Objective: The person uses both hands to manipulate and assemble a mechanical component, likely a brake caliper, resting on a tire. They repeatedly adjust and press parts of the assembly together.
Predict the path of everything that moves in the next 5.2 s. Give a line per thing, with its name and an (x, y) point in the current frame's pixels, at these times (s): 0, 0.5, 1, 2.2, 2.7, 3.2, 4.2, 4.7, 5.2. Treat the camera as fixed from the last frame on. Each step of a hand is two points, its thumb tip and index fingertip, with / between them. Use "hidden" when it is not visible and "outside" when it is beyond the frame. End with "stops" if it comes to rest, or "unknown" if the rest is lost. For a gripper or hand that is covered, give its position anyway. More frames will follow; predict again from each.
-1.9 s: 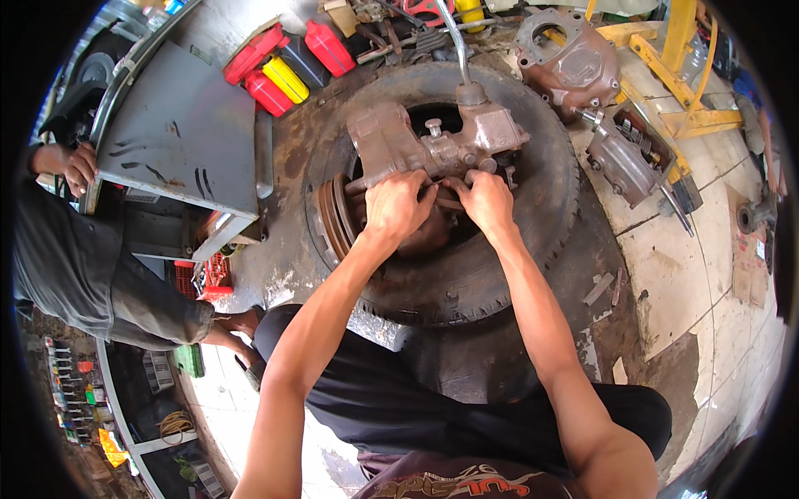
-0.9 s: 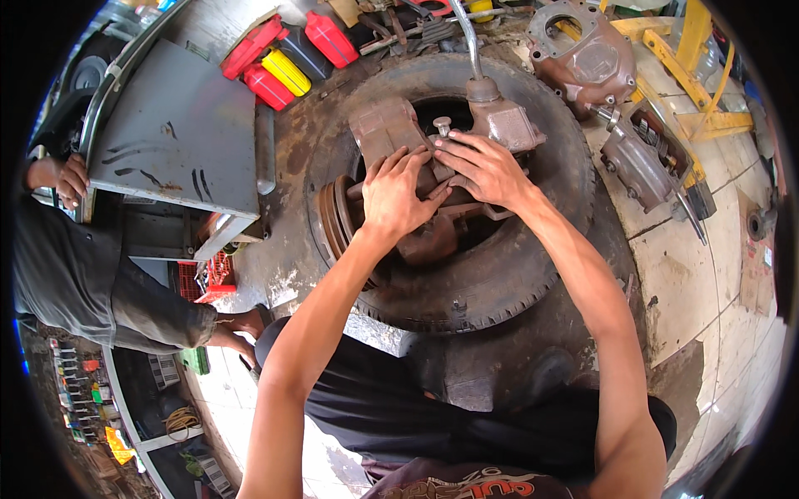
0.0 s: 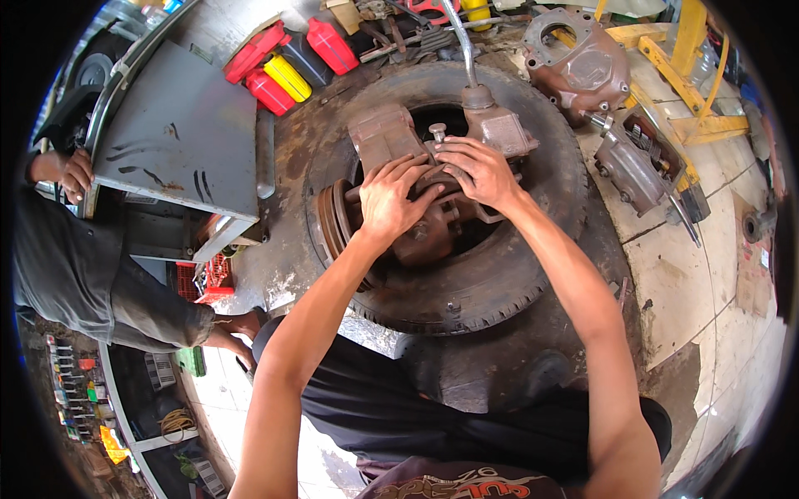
folded brown sandpaper: (432, 175) (444, 191) (445, 182) (445, 196) (450, 200) (465, 200) (445, 203) (449, 191) (460, 211)
left hand: (440, 187)/(429, 169) (441, 203)/(432, 199) (429, 179)/(417, 180) (423, 173)/(416, 158) (424, 176)/(411, 159) (426, 176)/(415, 159) (425, 175)/(417, 159) (427, 176)/(412, 159) (427, 181)/(414, 160)
right hand: (444, 170)/(441, 156) (459, 190)/(468, 183) (417, 219)/(439, 187) (456, 183)/(461, 178) (445, 211)/(456, 188) (459, 207)/(463, 204) (439, 221)/(456, 188) (433, 202)/(462, 168) (436, 232)/(469, 197)

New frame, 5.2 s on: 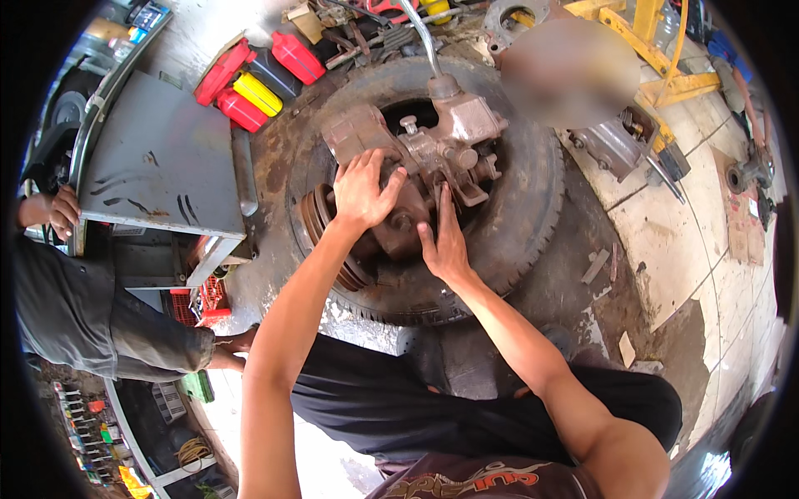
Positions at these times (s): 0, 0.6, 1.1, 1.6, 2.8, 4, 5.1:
folded brown sandpaper: (438, 200) (441, 200) (437, 187) (442, 207) (434, 194) (431, 187) (428, 168)
right hand: (418, 223)/(446, 185) (410, 240)/(451, 193) (407, 230)/(449, 175) (432, 224)/(447, 192) (426, 208)/(437, 176) (404, 217)/(446, 169) (396, 192)/(445, 154)

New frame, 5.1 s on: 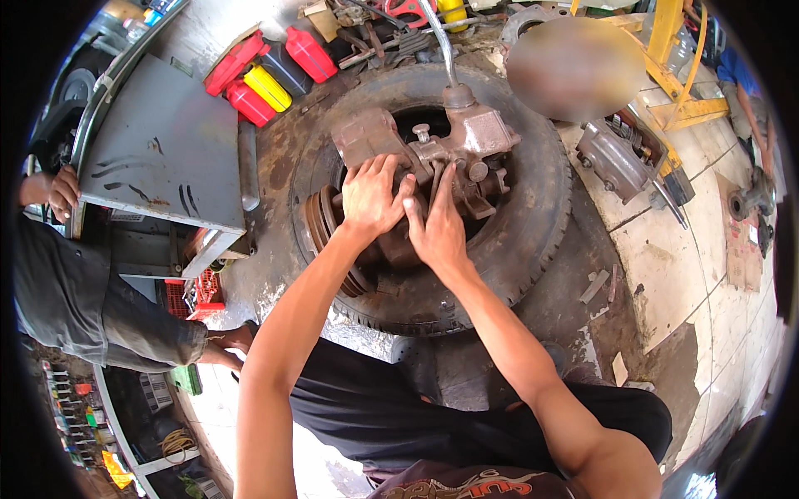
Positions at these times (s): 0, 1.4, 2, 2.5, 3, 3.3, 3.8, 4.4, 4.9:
folded brown sandpaper: (438, 180) (425, 161) (429, 193) (438, 178) (428, 162) (437, 173) (440, 173) (409, 172) (413, 174)
left hand: (409, 177)/(400, 162) (411, 180)/(402, 163) (409, 180)/(399, 165) (408, 179)/(400, 163) (408, 176)/(399, 161) (408, 178)/(397, 164) (408, 175)/(397, 161) (404, 176)/(397, 162) (392, 168)/(387, 162)
right hand: (404, 201)/(456, 167) (391, 187)/(449, 141) (437, 201)/(443, 188) (429, 195)/(445, 167) (426, 176)/(437, 155) (434, 179)/(438, 173) (438, 180)/(442, 176) (412, 180)/(417, 161) (412, 173)/(432, 159)

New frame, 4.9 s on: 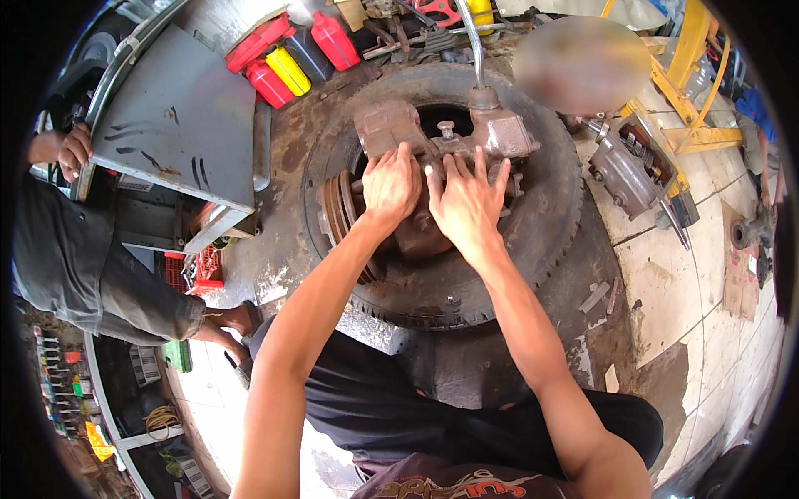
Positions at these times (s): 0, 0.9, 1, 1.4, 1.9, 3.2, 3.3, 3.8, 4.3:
folded brown sandpaper: (433, 165) (455, 142) (450, 160) (456, 147) (485, 160) (500, 189) (495, 189) (490, 193) (493, 206)
left hand: (412, 157)/(408, 150) (413, 150)/(407, 148) (408, 150)/(404, 148) (413, 150)/(408, 149) (413, 150)/(405, 149) (497, 187)/(491, 178) (491, 188)/(483, 177) (480, 191)/(465, 177) (472, 200)/(467, 182)
right hand: (433, 163)/(453, 152) (460, 155)/(464, 136) (451, 182)/(458, 164) (463, 167)/(465, 141) (483, 182)/(484, 155) (513, 190)/(510, 168) (511, 192)/(509, 172) (509, 190)/(503, 171) (503, 180)/(498, 173)

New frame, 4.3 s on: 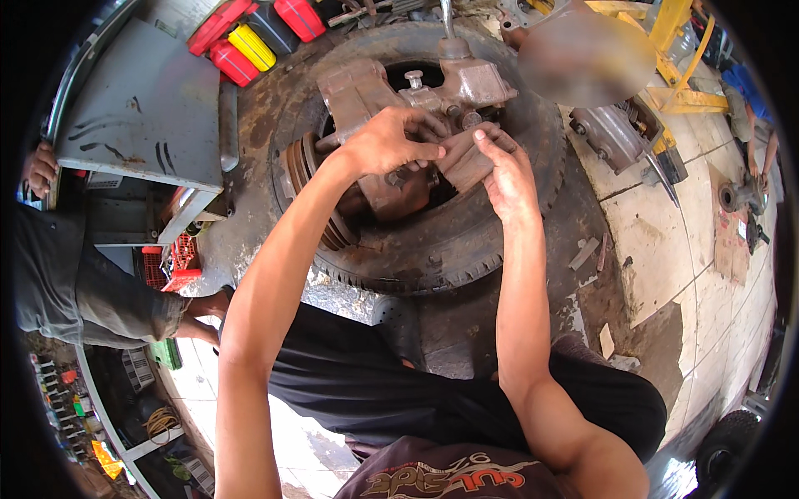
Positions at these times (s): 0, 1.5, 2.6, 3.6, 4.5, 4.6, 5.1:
folded brown sandpaper: (469, 158) (446, 157) (436, 149) (440, 163) (443, 162) (441, 175) (462, 156)
left hand: (446, 152)/(440, 136) (387, 107)/(374, 103) (382, 107)/(368, 108) stops
right hand: (479, 131)/(473, 125) (450, 194)/(430, 148) (414, 194)/(427, 141) (418, 200)/(439, 149) (423, 202)/(436, 147) (425, 211)/(431, 153) (468, 160)/(467, 153)

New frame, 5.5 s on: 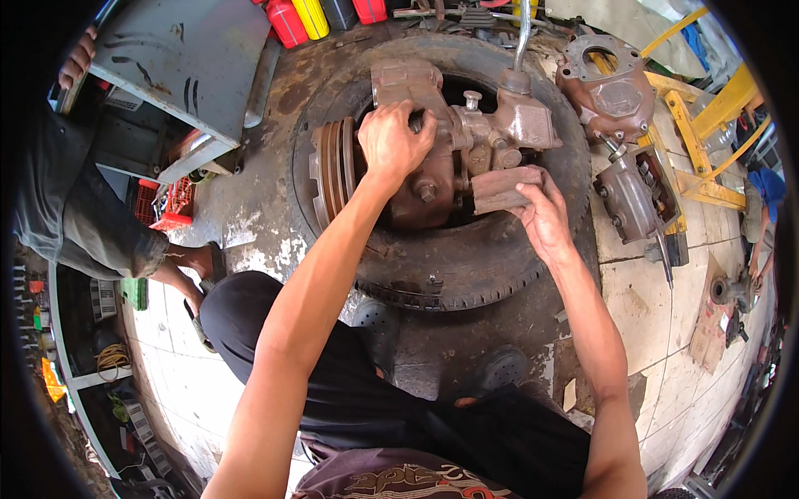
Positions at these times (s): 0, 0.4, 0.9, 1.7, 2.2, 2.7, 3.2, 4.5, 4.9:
folded brown sandpaper: (504, 190) (477, 203) (482, 184) (474, 184) (475, 188) (478, 186) (472, 189) (474, 191) (476, 180)
right hand: (521, 181)/(516, 164) (482, 210)/(471, 190) (480, 194)/(477, 169) (477, 205)/(464, 172) (480, 208)/(465, 173) (479, 210)/(466, 173) (473, 216)/(464, 178) (481, 216)/(465, 176) (481, 208)/(469, 169)

